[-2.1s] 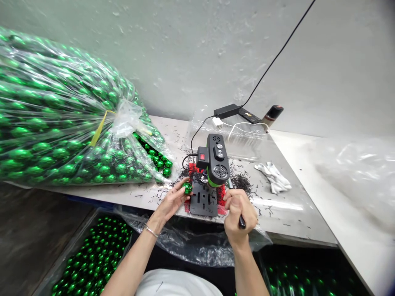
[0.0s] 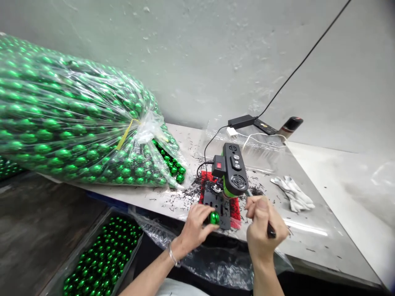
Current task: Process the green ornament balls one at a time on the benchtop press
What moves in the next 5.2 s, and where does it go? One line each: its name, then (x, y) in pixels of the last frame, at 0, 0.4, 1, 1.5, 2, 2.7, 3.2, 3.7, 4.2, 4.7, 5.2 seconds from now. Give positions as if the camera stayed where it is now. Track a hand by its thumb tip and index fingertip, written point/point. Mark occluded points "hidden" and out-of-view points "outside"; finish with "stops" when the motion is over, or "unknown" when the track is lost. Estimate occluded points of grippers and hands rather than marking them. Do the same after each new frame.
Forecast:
press lever with black grip: (269, 228) (262, 233) (263, 232) (266, 231) (263, 235) (239, 234) (268, 231) (261, 235) (266, 230) (264, 233) (244, 238)
green ornament ball: (214, 218) (203, 251) hidden hidden hidden hidden hidden hidden hidden hidden hidden
green ornament ball: (180, 178) (181, 177) (193, 190) (213, 202) (218, 205) (218, 204) (215, 227) hidden hidden hidden hidden
green ornament ball: hidden hidden (185, 177) (185, 177) (185, 177) (185, 177) (185, 177) (184, 178) (209, 198) (220, 203) (220, 203)
left hand: (218, 226)/(217, 211) (186, 183)/(187, 177) (194, 188)/(196, 184) (216, 206)/(214, 197) (220, 209)/(218, 199) (220, 210)/(218, 200) (217, 231)/(215, 212) (180, 181)/(186, 175) (210, 199)/(209, 192) (218, 207)/(216, 198) (219, 209)/(218, 199)
right hand: (258, 202)/(249, 220) (254, 208)/(243, 222) (255, 207)/(245, 221) (256, 204)/(247, 218) (252, 211)/(244, 223) (239, 226)/(230, 228) (257, 204)/(249, 221) (253, 209)/(245, 224) (257, 204)/(247, 220) (255, 207)/(245, 220) (242, 225)/(233, 230)

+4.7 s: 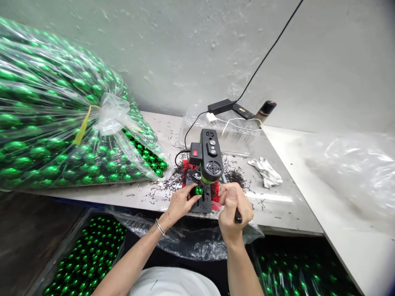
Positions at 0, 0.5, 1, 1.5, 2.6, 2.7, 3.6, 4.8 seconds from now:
press lever with black grip: (237, 214) (221, 220) (229, 220) (237, 214) (234, 217) (233, 217) (232, 220) (222, 220)
green ornament ball: (199, 191) (199, 190) (197, 193) (189, 240) hidden hidden hidden hidden
green ornament ball: hidden hidden hidden (158, 173) (191, 188) (194, 187) (200, 192) (200, 190)
left hand: (200, 194)/(198, 186) (201, 195)/(200, 186) (201, 195)/(199, 186) (180, 199)/(180, 186) (192, 186)/(190, 180) (195, 189)/(193, 181) (202, 195)/(201, 187) (202, 194)/(201, 186)
right hand: (230, 191)/(220, 204) (219, 208)/(212, 214) (225, 201)/(218, 212) (229, 190)/(220, 205) (226, 195)/(219, 209) (226, 195)/(219, 209) (224, 200)/(218, 211) (221, 205)/(213, 213)

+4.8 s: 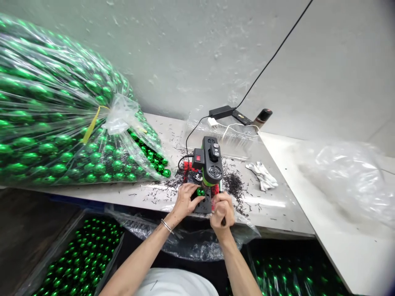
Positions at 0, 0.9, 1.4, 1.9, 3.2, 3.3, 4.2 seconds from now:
press lever with black grip: (223, 219) (233, 214) (241, 207) (239, 212) (239, 211) (238, 211) (235, 213)
green ornament ball: (167, 173) (168, 169) (191, 188) (202, 192) (180, 237) (180, 237) hidden
left hand: (203, 195)/(201, 187) (171, 174)/(173, 169) (194, 189)/(192, 183) (202, 196)/(201, 187) (187, 208)/(187, 190) (171, 180)/(174, 173) (180, 179)/(179, 174)
right hand: (223, 205)/(215, 212) (230, 195)/(220, 206) (235, 185)/(226, 202) (231, 192)/(224, 205) (231, 190)/(223, 204) (230, 190)/(222, 204) (229, 193)/(222, 207)

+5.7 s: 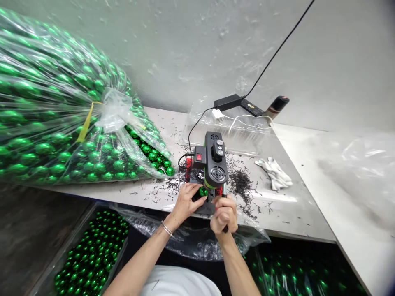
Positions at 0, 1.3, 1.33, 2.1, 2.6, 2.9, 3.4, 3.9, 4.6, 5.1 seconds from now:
press lever with black grip: (225, 224) (240, 225) (240, 225) (239, 226) (225, 225) (225, 225) (247, 218) (240, 225) stops
green ornament ball: (170, 171) (170, 169) (171, 171) (201, 193) (203, 192) (204, 192) (198, 207) hidden hidden hidden
green ornament ball: hidden hidden hidden hidden hidden hidden (159, 173) (175, 181) (194, 191) (201, 196)
left hand: (204, 196)/(204, 187) (175, 172)/(175, 164) (176, 174)/(176, 167) (203, 196)/(205, 187) (205, 195)/(204, 187) (205, 196)/(204, 187) (200, 213)/(199, 196) (171, 169)/(169, 167) (197, 190)/(196, 181) (202, 196)/(203, 186)
right hand: (223, 214)/(213, 216) (233, 201)/(224, 215) (233, 201)/(224, 215) (232, 203)/(223, 216) (224, 213)/(216, 217) (222, 213)/(214, 215) (236, 194)/(228, 211) (233, 200)/(224, 214) (232, 202)/(223, 215) (232, 204)/(222, 217)

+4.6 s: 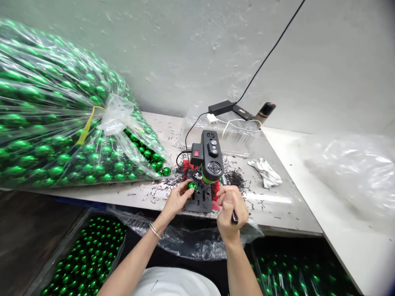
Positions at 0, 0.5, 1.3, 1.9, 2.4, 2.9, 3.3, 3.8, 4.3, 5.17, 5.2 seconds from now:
press lever with black grip: (233, 215) (232, 216) (222, 219) (227, 220) (235, 213) (233, 214) (233, 216) (240, 211) (241, 210) (220, 218) (221, 218)
green ornament ball: (192, 187) (198, 191) (201, 188) (199, 191) (183, 216) hidden hidden hidden hidden hidden hidden
green ornament ball: (167, 171) (167, 171) (167, 171) (167, 171) (167, 171) (168, 169) (171, 171) (192, 186) (198, 192) stops
left hand: (194, 189)/(193, 181) (199, 195)/(200, 186) (202, 196)/(200, 186) (202, 196)/(200, 187) (187, 221)/(188, 207) (169, 171)/(169, 168) (175, 173)/(173, 167) (196, 187)/(193, 181) (200, 195)/(199, 186) stops
right hand: (227, 195)/(218, 207) (227, 197)/(218, 209) (220, 206)/(213, 212) (225, 201)/(216, 210) (229, 193)/(219, 206) (228, 194)/(219, 206) (227, 196)/(219, 208) (232, 187)/(222, 201) (232, 186)/(223, 200) (220, 207)/(212, 212) (219, 207)/(211, 211)

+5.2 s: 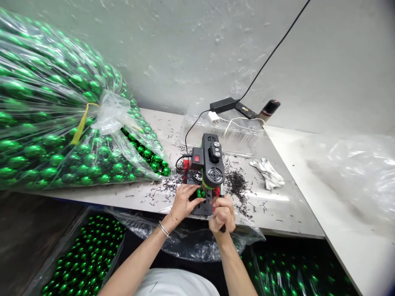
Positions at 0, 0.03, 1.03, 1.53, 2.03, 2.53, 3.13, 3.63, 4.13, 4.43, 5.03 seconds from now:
press lever with black grip: (222, 224) (222, 224) (237, 224) (237, 225) (237, 225) (225, 226) (226, 228) (240, 223) (237, 223) (241, 222) (241, 222)
green ornament ball: (166, 171) (166, 171) (178, 180) (186, 186) (200, 193) (202, 192) (202, 196) (198, 245) hidden hidden hidden
green ornament ball: hidden hidden hidden hidden hidden hidden hidden (163, 166) (169, 170) (192, 189) (196, 194)
left hand: (203, 198)/(201, 188) (203, 198)/(201, 188) (171, 169)/(168, 171) (186, 184)/(185, 177) (200, 195)/(199, 186) (202, 196)/(200, 189) (202, 195)/(201, 188) (190, 209)/(189, 195) (173, 173)/(172, 167) (194, 190)/(190, 183) (196, 197)/(197, 187)
right hand: (222, 213)/(213, 216) (221, 212)/(212, 216) (230, 201)/(222, 215) (230, 202)/(222, 216) (229, 203)/(221, 217) (224, 211)/(215, 217) (225, 209)/(216, 217) (234, 197)/(222, 209) (231, 200)/(221, 213) (234, 198)/(222, 210) (234, 198)/(222, 209)

